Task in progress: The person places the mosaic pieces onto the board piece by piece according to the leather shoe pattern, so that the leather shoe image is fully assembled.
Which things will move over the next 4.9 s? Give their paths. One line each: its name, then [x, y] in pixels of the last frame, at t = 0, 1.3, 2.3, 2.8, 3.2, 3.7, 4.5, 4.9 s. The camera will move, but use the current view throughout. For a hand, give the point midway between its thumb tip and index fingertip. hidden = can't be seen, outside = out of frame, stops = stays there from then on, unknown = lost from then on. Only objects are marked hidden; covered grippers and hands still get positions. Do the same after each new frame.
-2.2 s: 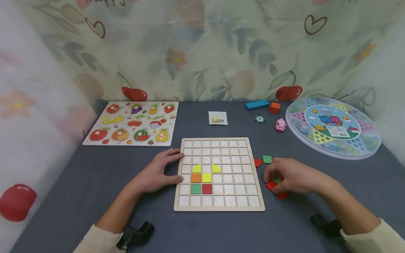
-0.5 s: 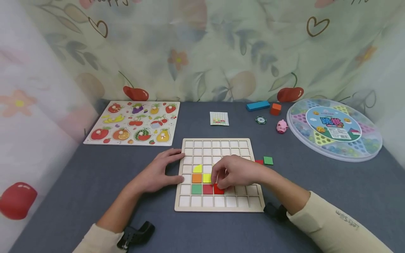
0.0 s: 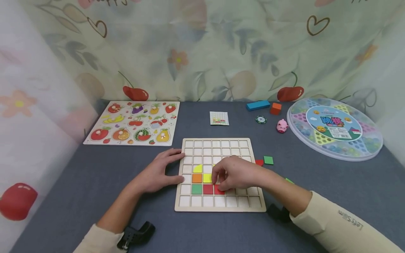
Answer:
lime green square tile: [289, 181] [289, 181] [291, 181] [268, 172] [241, 177] [231, 188] stops
right hand: [216, 184] [268, 178] [287, 179] [262, 169] [238, 175] [227, 184] [228, 183] [243, 177]

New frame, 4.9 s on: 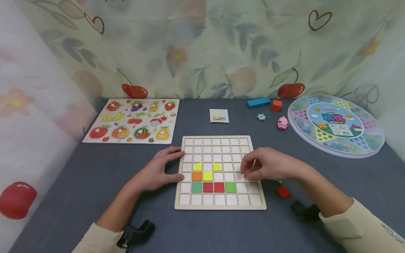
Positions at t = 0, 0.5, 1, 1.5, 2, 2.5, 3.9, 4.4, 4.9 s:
green square tile: [280, 181] [279, 177] [280, 175] [269, 171] [245, 183] [242, 186] stops
right hand: [244, 175] [272, 176] [276, 174] [264, 169] [241, 180] [239, 182] [266, 158] [265, 157] [262, 154]

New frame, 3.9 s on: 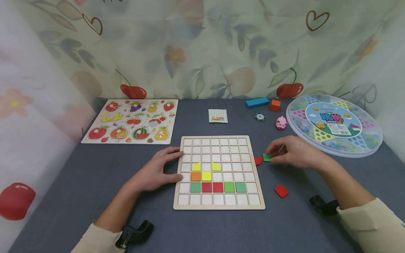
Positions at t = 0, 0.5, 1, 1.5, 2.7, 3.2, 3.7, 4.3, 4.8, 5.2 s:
green square tile: [267, 157] [268, 157] [267, 154] [243, 157] [217, 176] stops
red square tile: [282, 191] [282, 191] [282, 191] [282, 191] [282, 191] [282, 191] [282, 191] [280, 191] [280, 187] [258, 173]
right hand: [265, 158] [264, 157] [261, 153] [239, 155] [215, 173] [226, 167] [253, 173] [274, 188] [274, 185] [254, 172]

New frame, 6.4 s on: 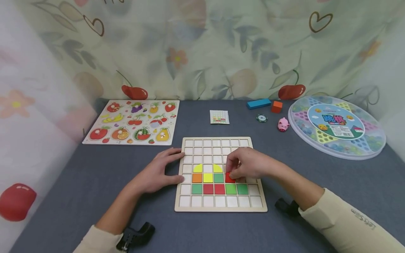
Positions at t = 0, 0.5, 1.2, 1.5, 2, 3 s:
right hand: [228, 174] [228, 175] [249, 163] [258, 160] [256, 163] unknown

